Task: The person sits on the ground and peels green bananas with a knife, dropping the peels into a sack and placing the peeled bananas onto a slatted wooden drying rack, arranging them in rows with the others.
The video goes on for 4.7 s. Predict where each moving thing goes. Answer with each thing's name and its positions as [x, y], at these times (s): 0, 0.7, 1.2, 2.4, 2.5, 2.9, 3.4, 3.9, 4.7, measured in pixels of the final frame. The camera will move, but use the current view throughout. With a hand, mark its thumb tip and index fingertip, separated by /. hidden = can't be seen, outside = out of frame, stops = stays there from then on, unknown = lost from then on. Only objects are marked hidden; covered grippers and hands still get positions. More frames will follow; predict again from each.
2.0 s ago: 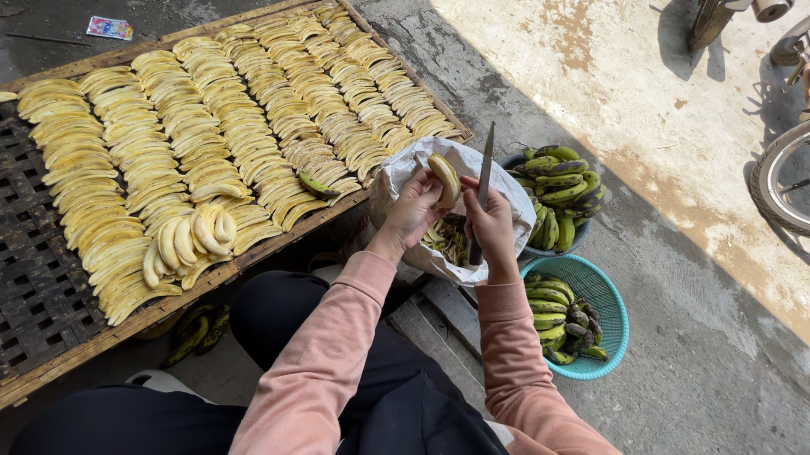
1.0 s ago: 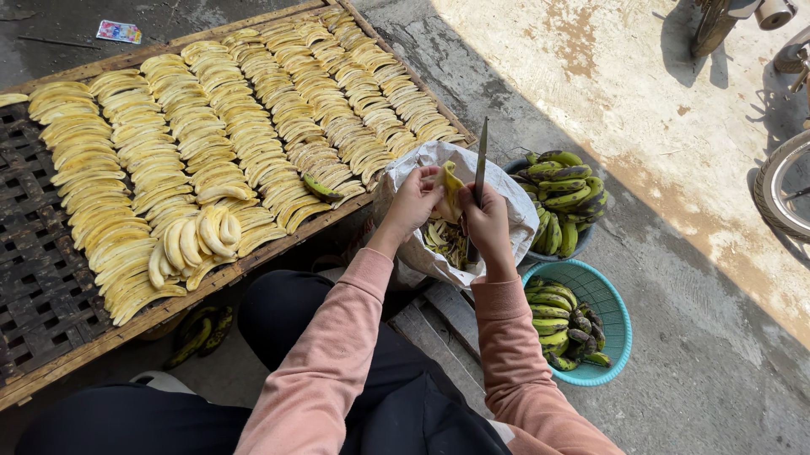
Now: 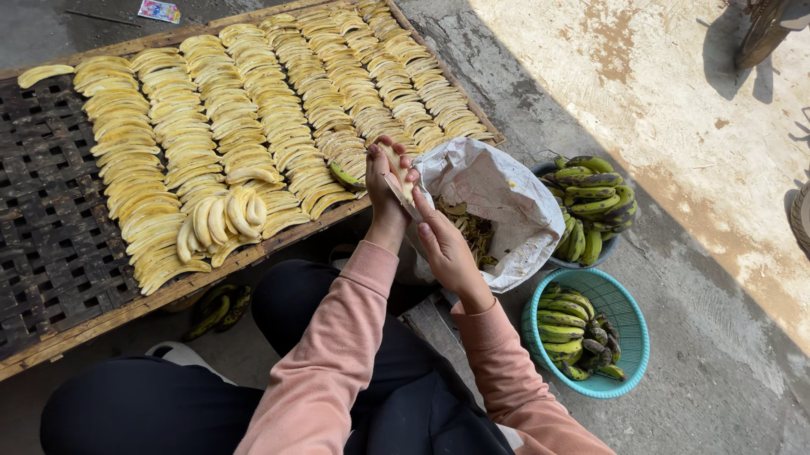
knife with dark handle: [410, 209] [354, 180] [339, 148] [437, 189] [443, 188] [458, 191] [510, 213] [501, 173] [523, 212]
partly peeled banana: [396, 173] [362, 197] [276, 199] [213, 184] stops
small green banana: [344, 177] hidden hidden [438, 171] [448, 175] [468, 188] [459, 186] [471, 186] [411, 174]
left hand: [373, 145]/[386, 143] [348, 163]/[361, 166] [288, 167]/[286, 160] [427, 157]/[437, 159] [435, 158]/[445, 161] [459, 171]/[462, 175] [454, 210]/[473, 183] [468, 185]/[473, 183] [404, 153]/[409, 155]
right hand: [420, 227]/[416, 191] [375, 205]/[370, 170] [341, 167]/[346, 123] [439, 202]/[459, 161] [443, 204]/[462, 164] [458, 200]/[474, 178] [520, 198]/[514, 204] [479, 181]/[480, 181] [504, 200]/[512, 197]

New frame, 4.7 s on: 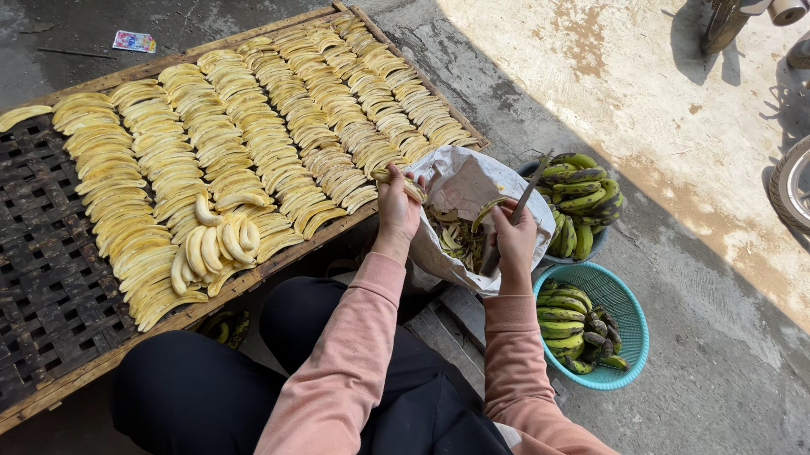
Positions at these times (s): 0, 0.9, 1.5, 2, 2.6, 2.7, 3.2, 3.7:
knife with dark handle: [516, 212] [520, 181] [507, 187] [494, 209] [406, 217] [404, 216] [399, 191] [375, 174]
small green banana: [402, 185] [448, 209] [471, 200] [416, 192] [392, 188] [391, 187] [407, 195] [391, 190]
left hand: [393, 165]/[399, 166] [460, 206]/[462, 194] [481, 209]/[476, 199] [398, 164]/[411, 162] [368, 165]/[385, 163] [369, 166]/[383, 163] [390, 169]/[399, 171] [374, 164]/[392, 154]
right hand: [496, 202]/[504, 199] [510, 190]/[512, 183] [484, 191]/[479, 192] [485, 209]/[504, 187] [420, 238]/[412, 208] [419, 238]/[411, 207] [417, 221]/[413, 189] [401, 206]/[393, 171]

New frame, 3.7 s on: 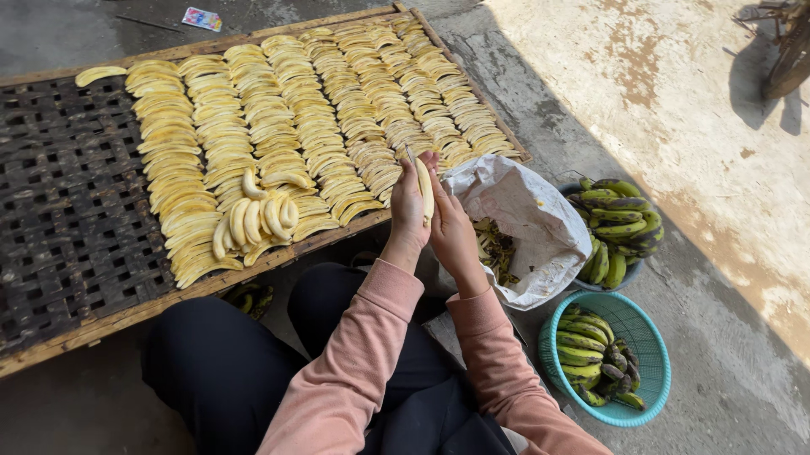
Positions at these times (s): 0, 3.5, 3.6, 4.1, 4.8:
knife with dark handle: [415, 171] [366, 158] stops
small green banana: [425, 190] [255, 186] [251, 187] [219, 198] [219, 198]
left hand: [412, 162]/[432, 155] [256, 175]/[234, 158] [259, 173]/[237, 153] [463, 167]/[463, 138] [511, 335]/[513, 321]
right hand: [433, 207]/[431, 171] [537, 309]/[573, 307] [557, 323]/[595, 323] [599, 285]/[615, 278] [580, 373]/[618, 361]

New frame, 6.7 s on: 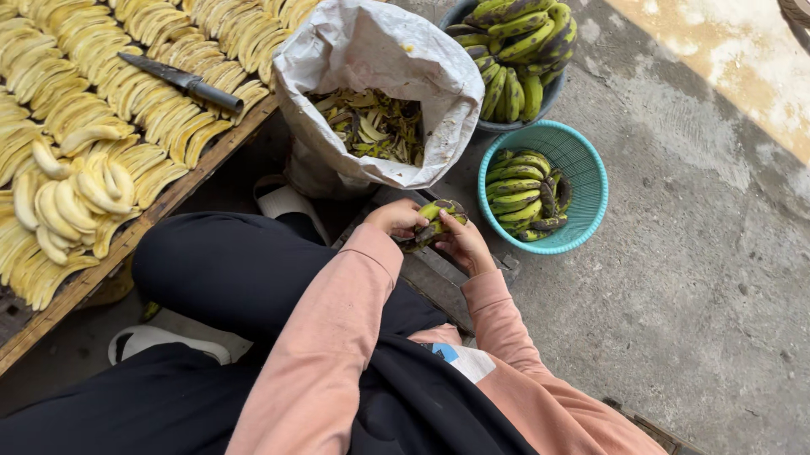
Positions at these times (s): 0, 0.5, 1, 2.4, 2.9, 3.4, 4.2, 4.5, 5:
knife with dark handle: [181, 81] [181, 81] [183, 82] [352, 68] [353, 63] [409, 94] [399, 83] [388, 62] outside
green banana with dark patches: [443, 212] [446, 206] [206, 31] [372, 82] [383, 76] [328, 46] [319, 51] [342, 61] [377, 75]
green banana with dark patches: [430, 230] [409, 249] hidden [378, 264] stops
green banana with dark patches: [427, 217] hidden hidden [355, 227] stops
left hand: [431, 223]/[431, 218] [426, 239]/[413, 194] [214, 27]/[199, 14] [374, 76]/[364, 48] [372, 83]/[371, 59] [330, 51]/[316, 26] [320, 46]/[302, 31] [358, 55]/[354, 47] [366, 81]/[385, 68]
right hand: [442, 212]/[440, 210] [449, 195]/[457, 184] [221, 86]/[220, 61] [380, 96]/[401, 44] [378, 91]/[394, 61] [437, 77]/[411, 93] [390, 94]/[402, 80] [373, 88]/[389, 60] [460, 20]/[460, 24]

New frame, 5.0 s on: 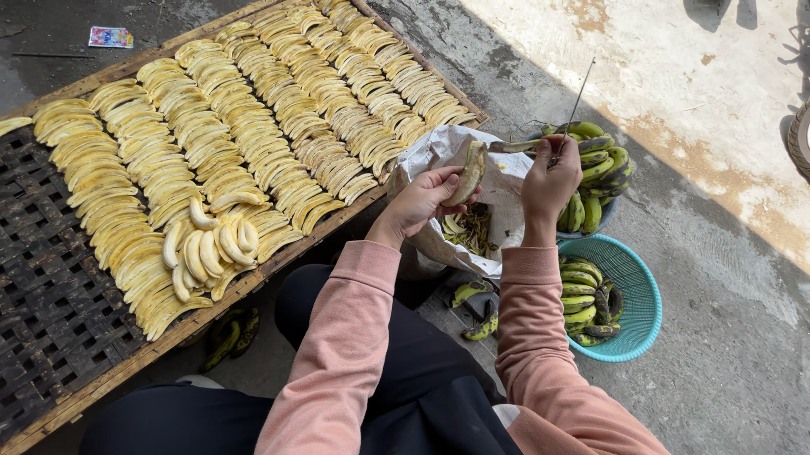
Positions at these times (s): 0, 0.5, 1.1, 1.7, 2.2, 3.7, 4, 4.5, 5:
knife with dark handle: [566, 129] [504, 130] [483, 142] [562, 150] [495, 147] [348, 180] [307, 190] [404, 164] [568, 305]
green banana with dark patches: [467, 174] [465, 154] [449, 165] [437, 174] [450, 176] [359, 195] [322, 215] [244, 204] [261, 217]
left hand: [456, 177]/[472, 170] [458, 161]/[465, 156] [443, 149]/[442, 155] [452, 171]/[455, 156] [450, 157]/[459, 146] [339, 168]/[353, 167] [295, 181]/[324, 171] [277, 180]/[231, 195] [478, 300]/[484, 295]
right hand: [540, 142]/[539, 145] [476, 148]/[475, 141] [465, 150]/[461, 153] [531, 149]/[523, 158] [472, 168]/[472, 166] [375, 210]/[365, 181] [342, 218]/[330, 189] [417, 191]/[426, 145] [542, 305]/[551, 303]

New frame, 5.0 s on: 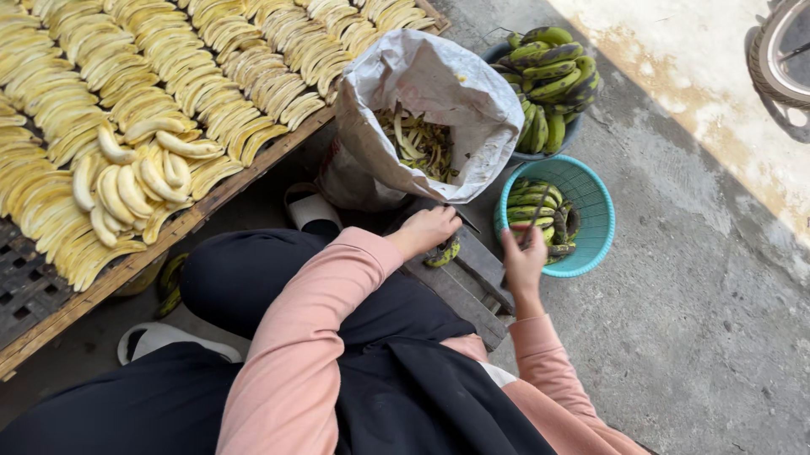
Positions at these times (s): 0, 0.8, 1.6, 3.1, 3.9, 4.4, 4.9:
knife with dark handle: [530, 227] [519, 197] [448, 107] [403, 136] [433, 109] [436, 64] [461, 75]
green banana with dark patches: [443, 254] [504, 197] [416, 96] [402, 94] [382, 89] [400, 82] [342, 73]
left hand: [443, 230]/[449, 224] [484, 203]/[495, 182] [426, 122]/[438, 99] [383, 79]/[402, 90] [372, 79]/[390, 70] [396, 85]/[405, 85] [329, 61]/[345, 56]
right hand: [506, 229]/[514, 227] [491, 197]/[495, 196] [460, 116]/[446, 105] [414, 145]/[396, 109] [441, 97]/[437, 93] [411, 81]/[411, 77] [435, 89]/[431, 88]

